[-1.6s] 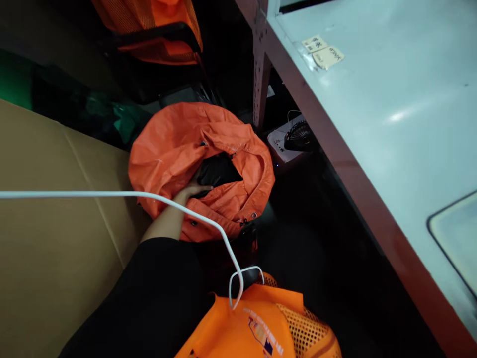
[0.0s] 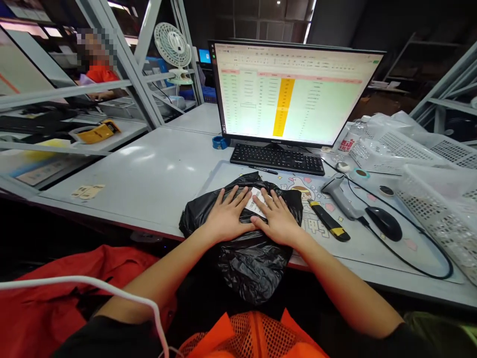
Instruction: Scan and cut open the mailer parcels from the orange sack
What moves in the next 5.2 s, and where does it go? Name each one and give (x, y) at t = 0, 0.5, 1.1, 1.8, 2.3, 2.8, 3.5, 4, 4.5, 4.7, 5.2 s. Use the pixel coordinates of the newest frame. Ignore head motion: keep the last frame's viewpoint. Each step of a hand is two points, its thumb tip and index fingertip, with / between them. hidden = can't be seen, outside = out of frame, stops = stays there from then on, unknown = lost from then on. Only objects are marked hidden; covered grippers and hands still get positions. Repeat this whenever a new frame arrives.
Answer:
black plastic mailer with white label: (246, 237) (245, 225) (244, 223) (246, 222) (246, 222) (246, 222) (189, 203) (180, 199) stops
gray handheld barcode scanner: (341, 196) (337, 188) (318, 174) (336, 185) (344, 199) stops
left hand: (257, 219)/(252, 190) (273, 268)/(275, 232) (291, 252)/(283, 226) (233, 274)/(255, 230) (228, 253)/(252, 226) (226, 254)/(253, 226) (180, 227)/(193, 204) (177, 222)/(180, 207) stops
right hand: (250, 215)/(251, 193) (330, 192)/(339, 186) (313, 187)/(316, 185) (330, 194)/(334, 189) (305, 180)/(310, 169) (298, 183)/(305, 168) (371, 214)/(372, 204) (371, 215)/(374, 209) (372, 217)/(375, 207) (374, 216)/(377, 206) (375, 214)/(377, 207)

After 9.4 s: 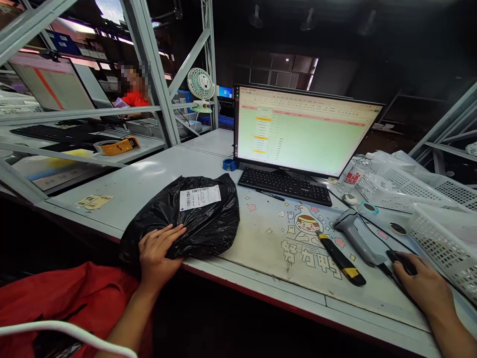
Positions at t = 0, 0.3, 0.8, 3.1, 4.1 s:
black plastic mailer with white label: (186, 218) (186, 218) (186, 218) (229, 275) (236, 252)
left hand: (180, 242)/(185, 230) (182, 243)/(186, 230) (182, 243)/(186, 231) (204, 299)/(211, 286) (211, 277)/(222, 270)

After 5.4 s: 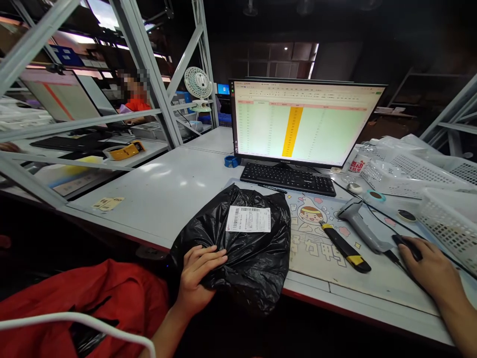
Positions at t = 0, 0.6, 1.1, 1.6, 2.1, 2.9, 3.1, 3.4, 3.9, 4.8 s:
right hand: (401, 244)/(403, 237) (401, 244)/(402, 237) (400, 245)/(401, 237) (400, 246)/(401, 236) (400, 245)/(401, 237) (399, 245)/(400, 236) (399, 244)/(402, 235) (398, 245)/(402, 233) (395, 246)/(398, 236) (395, 212)/(392, 206)

